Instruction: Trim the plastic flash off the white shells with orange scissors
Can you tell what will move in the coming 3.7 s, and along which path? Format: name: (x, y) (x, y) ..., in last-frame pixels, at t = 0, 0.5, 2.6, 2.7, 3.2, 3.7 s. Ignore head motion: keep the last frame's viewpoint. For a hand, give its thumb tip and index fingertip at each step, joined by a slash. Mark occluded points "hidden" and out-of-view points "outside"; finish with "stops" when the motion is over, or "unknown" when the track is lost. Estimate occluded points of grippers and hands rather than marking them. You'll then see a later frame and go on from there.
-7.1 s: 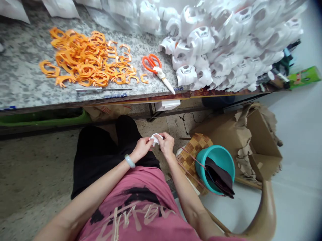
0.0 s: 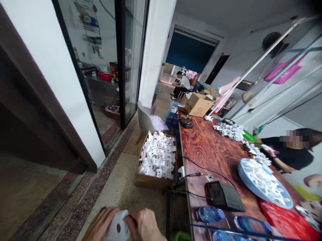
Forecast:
white power bank: (119, 228) (110, 171) (139, 99) (140, 99) (151, 103) (148, 99)
grey chair with pink patterned cushion: (150, 122) (150, 122) (149, 112) (151, 112) (159, 116) (160, 119)
left hand: (106, 233)/(122, 205) (106, 168)/(116, 160) (141, 98)/(141, 100) (142, 99)/(142, 101) (152, 102)/(152, 105) (150, 98)/(150, 101)
right hand: (127, 220)/(129, 225) (121, 158)/(115, 171) (147, 112)/(145, 115) (148, 113)/(147, 115) (166, 118)/(165, 120) (173, 119)/(173, 120)

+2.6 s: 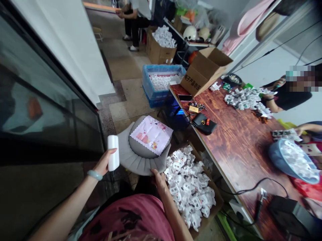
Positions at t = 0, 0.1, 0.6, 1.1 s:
white power bank: (113, 152) (117, 151) (148, 145) (132, 134)
grey chair with pink patterned cushion: (146, 146) (148, 143) (160, 132) (163, 134)
left hand: (117, 150)/(119, 151) (120, 148)/(122, 149) (151, 141)/(151, 141) (133, 128)/(136, 130)
right hand: (152, 167)/(152, 172) (156, 165)/(156, 169) (182, 142)/(182, 145) (193, 135)/(195, 139)

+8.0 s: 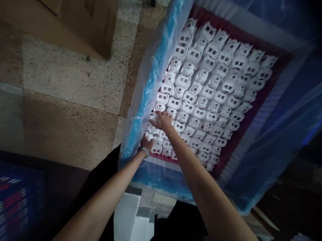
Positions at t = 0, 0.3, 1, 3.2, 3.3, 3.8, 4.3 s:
clear plastic sheet: (152, 122) (155, 123) hidden (159, 136) (158, 135) (161, 137) (163, 138)
right hand: (150, 120)/(157, 113) (154, 122)/(159, 114) (181, 125)/(182, 122) (208, 162)/(210, 165) (205, 161)/(208, 163) (197, 159)/(203, 159) (205, 161)/(203, 162)

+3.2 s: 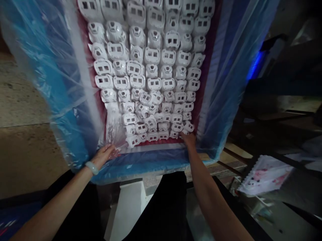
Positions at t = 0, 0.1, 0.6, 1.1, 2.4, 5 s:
right hand: (182, 133)/(186, 134) (178, 133)/(182, 133) (172, 133)/(178, 132) (175, 134)/(175, 135) (161, 142)/(162, 138) (135, 140)/(137, 141)

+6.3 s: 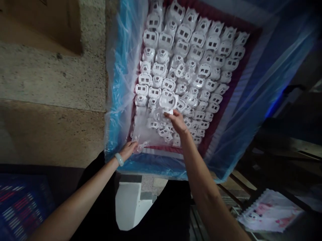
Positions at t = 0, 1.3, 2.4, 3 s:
clear plastic sheet: (146, 130) (153, 136) (155, 132) (155, 133)
left hand: (139, 143)/(138, 145) (131, 125)/(128, 126) (135, 141)/(138, 135) (132, 140)/(138, 135)
right hand: (165, 115)/(165, 113) (176, 118)/(180, 119) (149, 1)/(157, 2) outside/(167, 5)

